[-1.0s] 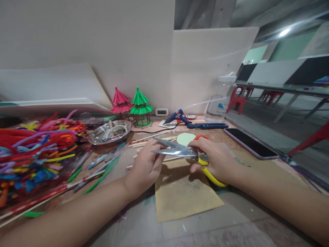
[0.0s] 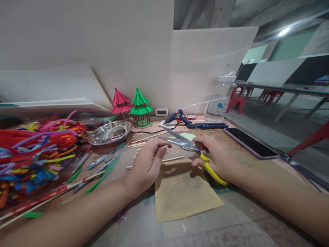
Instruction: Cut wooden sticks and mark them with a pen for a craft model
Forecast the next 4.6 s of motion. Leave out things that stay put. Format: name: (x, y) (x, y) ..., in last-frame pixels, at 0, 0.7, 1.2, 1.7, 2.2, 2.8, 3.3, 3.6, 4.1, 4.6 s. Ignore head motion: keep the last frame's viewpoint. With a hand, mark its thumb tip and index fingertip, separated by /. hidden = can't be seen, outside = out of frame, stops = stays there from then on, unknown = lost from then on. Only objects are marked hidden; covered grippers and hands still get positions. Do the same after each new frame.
scissors with yellow and red handles: (194, 148) (193, 154) (193, 155) (193, 156) (199, 145) (192, 153) (192, 153) (193, 151) (197, 152) (200, 154)
left hand: (165, 146)/(170, 148) (164, 151)/(165, 159) (162, 154)/(168, 158) (162, 153)/(169, 158) (167, 149)/(172, 154) (160, 149)/(164, 153) (163, 150)/(162, 159) (165, 150)/(169, 155) (173, 149)/(190, 158) (169, 151)/(177, 168)
right hand: (188, 159)/(192, 145) (187, 170)/(188, 151) (188, 175)/(188, 149) (187, 172)/(190, 153) (189, 156)/(192, 143) (187, 168)/(189, 147) (187, 167)/(188, 148) (187, 166)/(190, 148) (187, 175)/(189, 145) (191, 176)/(191, 148)

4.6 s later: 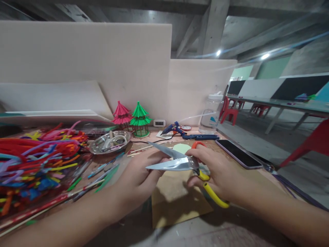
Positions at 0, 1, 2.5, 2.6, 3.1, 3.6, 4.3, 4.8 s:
left hand: (166, 160)/(172, 174) (166, 152)/(171, 154) (165, 151)/(167, 164) (163, 148)/(165, 162) (165, 155)/(167, 164) (162, 153)/(170, 160) (161, 151)/(164, 164) (161, 147)/(164, 158)
right hand: (184, 182)/(185, 158) (184, 174)/(187, 156) (186, 172)/(187, 156) (188, 173)/(186, 156) (183, 178)/(186, 159) (183, 176)/(189, 166) (184, 178)/(185, 159) (185, 169)/(189, 161)

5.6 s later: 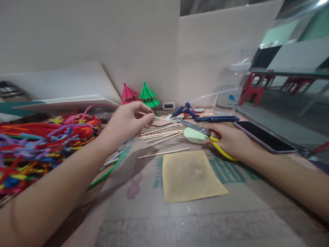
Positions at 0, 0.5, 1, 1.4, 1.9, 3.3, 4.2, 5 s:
scissors with yellow and red handles: (207, 133) (209, 135) (211, 136) (210, 135) (207, 135) (206, 142) (209, 144) (208, 138)
thin wooden stick: (160, 119) (153, 129) hidden hidden hidden hidden hidden hidden
thin wooden stick: (164, 153) (164, 153) (164, 153) (164, 153) (176, 150) hidden hidden hidden
bunch of wooden sticks: (162, 134) (162, 134) (157, 140) (159, 136) (149, 129) stops
left hand: (154, 116)/(152, 117) (142, 136)/(144, 136) (147, 147)/(144, 142) (149, 137)/(151, 136) (173, 150)/(174, 153) (176, 136)/(187, 132) (179, 144)/(192, 138) (173, 129)/(174, 141)
right hand: (203, 140)/(203, 128) (203, 142)/(203, 129) (202, 143)/(210, 135) (203, 142)/(204, 130) (202, 142)/(200, 129) (194, 159)/(198, 141) (200, 169)/(200, 139) (195, 161)/(198, 132)

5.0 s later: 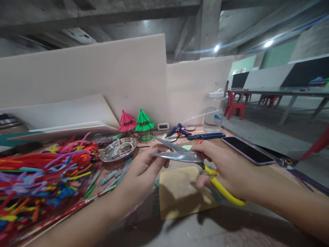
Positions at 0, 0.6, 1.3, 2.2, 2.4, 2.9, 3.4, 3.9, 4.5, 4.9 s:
left hand: (168, 153)/(170, 164) (165, 161)/(175, 164) (173, 158)/(173, 171) (170, 152)/(173, 159) (169, 153)/(172, 163) (170, 157)/(167, 172) (167, 149)/(169, 161) (170, 150)/(170, 156) (169, 152)/(169, 167) (170, 153)/(169, 168)
right hand: (190, 181)/(190, 153) (192, 184)/(191, 158) (193, 179)/(196, 163) (191, 185)/(189, 155) (192, 183)/(191, 157) (192, 180)/(197, 164) (192, 167)/(193, 159) (194, 169)/(187, 150) (191, 174)/(192, 158) (191, 178)/(195, 161)

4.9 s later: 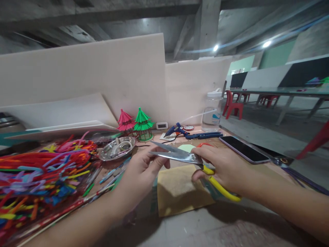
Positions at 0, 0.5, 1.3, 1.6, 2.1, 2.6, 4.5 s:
scissors with yellow and red handles: (196, 159) (201, 150) (199, 142) (210, 134) (195, 136) (199, 140) (199, 140)
thin wooden stick: (166, 148) (166, 149) (139, 164) (141, 165) (137, 168) (135, 167) (126, 174)
pale green polygonal disc: (187, 149) (187, 149) (187, 149) (187, 149) (187, 149) (187, 149) (178, 136)
tan sandpaper sheet: (183, 189) (183, 189) (183, 189) (183, 189) (183, 189) (183, 189) (160, 178)
left hand: (167, 152)/(167, 166) (165, 148)/(170, 160) (170, 171)/(165, 177) (171, 170)/(165, 176) (164, 168)/(168, 167) (161, 166)/(164, 165) (153, 167)/(155, 165)
right hand: (189, 176)/(192, 160) (190, 163)/(189, 149) (201, 150)/(198, 140) (215, 137)/(207, 132) (201, 139)/(195, 134) (222, 168)/(212, 175) (174, 140)/(165, 136)

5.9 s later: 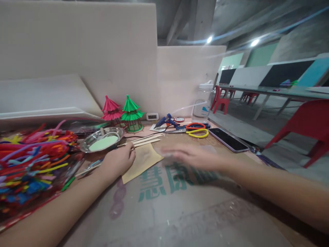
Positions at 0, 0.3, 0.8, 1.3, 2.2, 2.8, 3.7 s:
thin wooden stick: (99, 165) (100, 165) (99, 166) (98, 165) (105, 167) (104, 169) (193, 135)
tan sandpaper sheet: (141, 161) (142, 162) (142, 162) (142, 162) (150, 173) (149, 168) (153, 170)
left hand: (133, 151)/(132, 151) (133, 151)/(132, 150) (134, 150)/(132, 150) (134, 151)/(133, 150) (150, 161)/(145, 152) (146, 159)/(144, 154) (153, 148)/(155, 140)

